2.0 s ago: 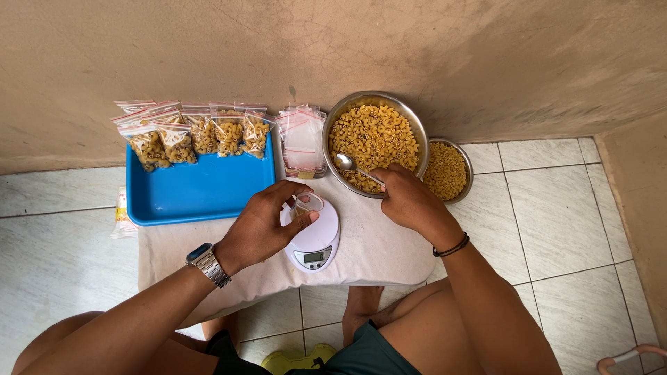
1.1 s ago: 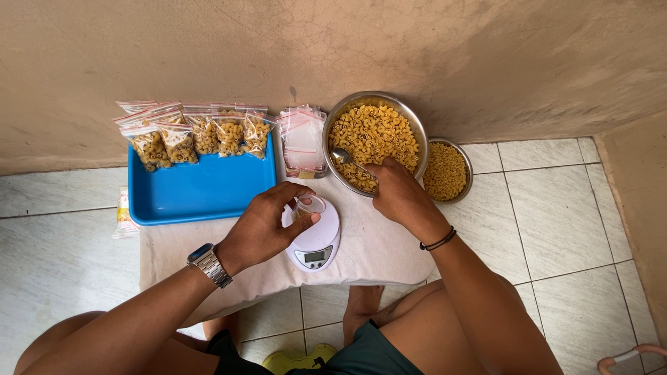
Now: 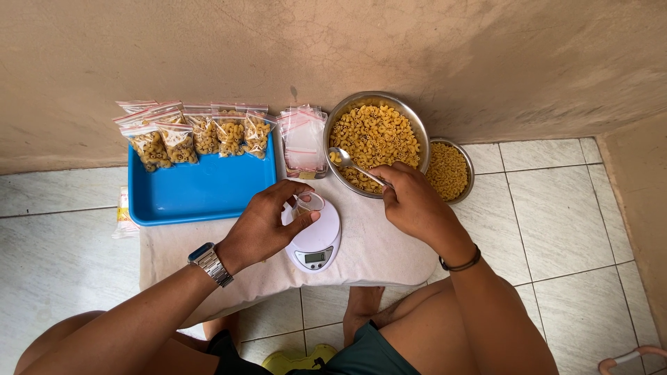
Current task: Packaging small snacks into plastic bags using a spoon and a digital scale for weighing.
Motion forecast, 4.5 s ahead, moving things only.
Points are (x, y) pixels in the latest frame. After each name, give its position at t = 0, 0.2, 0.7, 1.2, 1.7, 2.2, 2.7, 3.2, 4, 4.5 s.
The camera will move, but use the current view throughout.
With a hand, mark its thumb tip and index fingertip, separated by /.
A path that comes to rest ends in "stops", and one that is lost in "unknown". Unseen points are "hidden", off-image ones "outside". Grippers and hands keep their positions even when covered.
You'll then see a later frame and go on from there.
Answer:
metal spoon: (366, 173) (355, 192) (381, 172) (369, 177) (369, 181) (370, 176) (360, 189) (381, 171) (370, 183) (370, 179)
right hand: (390, 191)/(368, 175) (380, 209)/(355, 193) (409, 197)/(386, 175) (394, 195)/(371, 181) (390, 199)/(370, 182) (393, 192)/(374, 176) (386, 202)/(359, 188) (412, 196)/(387, 174) (393, 198)/(373, 184) (395, 193)/(376, 182)

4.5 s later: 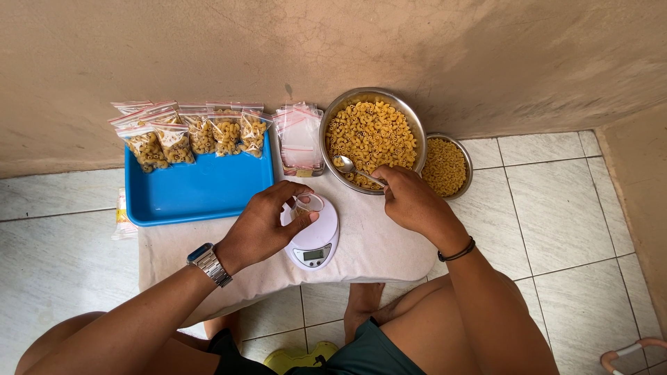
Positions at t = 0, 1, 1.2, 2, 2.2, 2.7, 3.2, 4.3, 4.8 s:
right hand: (393, 190)/(375, 179) (406, 197)/(383, 179) (396, 199)/(372, 182) (389, 192)/(368, 177) (388, 187)/(369, 177) (388, 198)/(361, 190) (407, 196)/(383, 177) (395, 193)/(374, 179) (392, 186)/(370, 176)

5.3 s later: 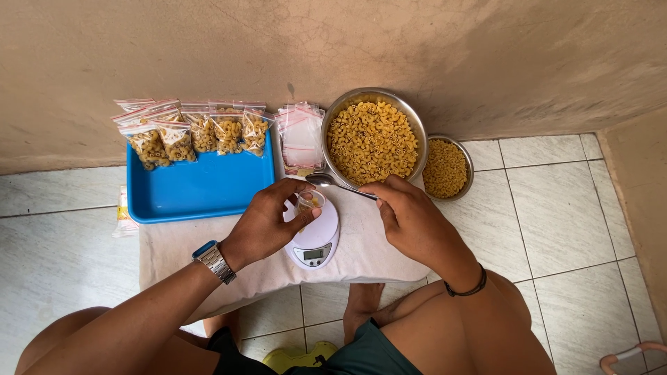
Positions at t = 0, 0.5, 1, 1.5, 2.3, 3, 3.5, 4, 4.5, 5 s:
metal spoon: (355, 192) (378, 177) (373, 177) (374, 180) (372, 178) (356, 188) (379, 174) (370, 175) stops
right hand: (384, 202)/(358, 191) (409, 206)/(386, 181) (402, 198)/(381, 181) (400, 195)/(380, 184) (397, 189)/(377, 180) (382, 195)/(364, 194) (407, 194)/(387, 177) (394, 192)/(377, 179) (395, 188)/(381, 182) (395, 187)/(381, 182)

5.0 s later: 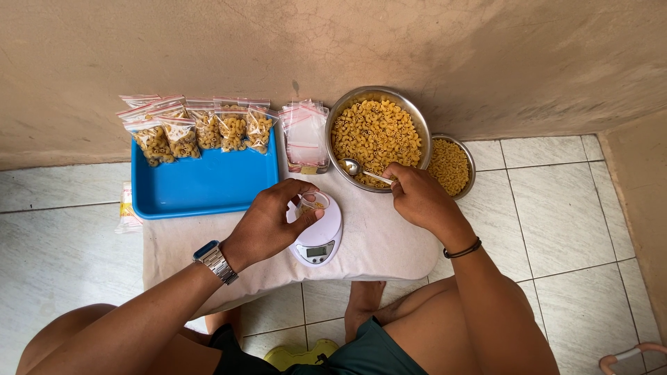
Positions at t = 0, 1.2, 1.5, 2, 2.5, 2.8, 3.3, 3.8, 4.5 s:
metal spoon: (375, 176) (372, 173) (380, 165) (375, 170) (371, 172) (370, 171) (360, 179) (379, 168) (372, 174)
right hand: (399, 185)/(385, 181) (398, 185)/(380, 179) (405, 182)/(390, 169) (397, 185)/(382, 173) (393, 184)/(376, 173) (393, 179)/(380, 175) (389, 191)/(369, 184) (408, 185)/(387, 171) (398, 193)/(374, 176)

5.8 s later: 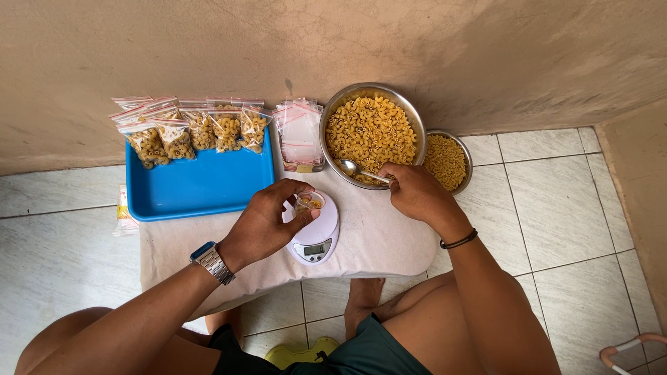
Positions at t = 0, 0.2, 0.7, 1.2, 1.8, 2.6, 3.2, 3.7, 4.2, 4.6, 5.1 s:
right hand: (398, 184)/(382, 183) (395, 181)/(380, 179) (392, 182)/(373, 176) (407, 185)/(385, 172) (399, 193)/(375, 172) (400, 188)/(378, 176) (398, 186)/(378, 175) (399, 181)/(380, 177) (397, 178)/(381, 176) (393, 192)/(372, 188) (404, 205)/(385, 176)

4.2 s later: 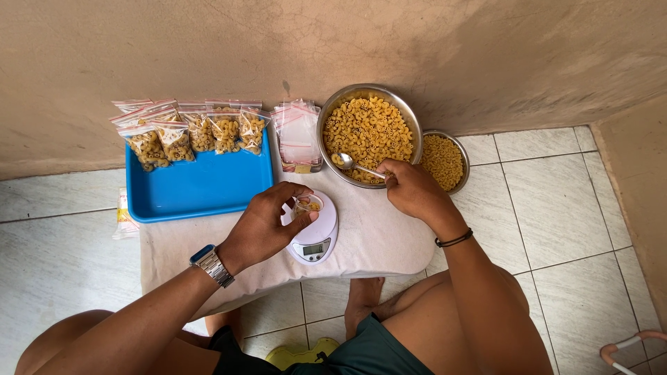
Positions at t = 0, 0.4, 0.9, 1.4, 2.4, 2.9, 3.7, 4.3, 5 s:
metal spoon: (369, 171) (357, 179) (372, 172) (369, 173) (367, 161) stops
small clear zip bag: (304, 207) (304, 207) (302, 199) (307, 199) (310, 210) (314, 221) (313, 229) (313, 198) (315, 221)
left hand: (309, 215)/(308, 195) (309, 210)/(305, 192) (305, 208)/(302, 187) (306, 211)/(308, 175) (297, 201)/(295, 205) (304, 209)/(302, 213) (308, 213)/(303, 221) (308, 218)/(303, 195) (294, 231)/(298, 188)
right hand: (393, 178)/(378, 176) (389, 192)/(368, 188) (400, 206)/(381, 177) (383, 193)/(378, 174) (321, 204)/(319, 195) (323, 208)/(321, 213) (319, 213)/(317, 216) (334, 191)/(333, 197) (320, 232)/(320, 221)

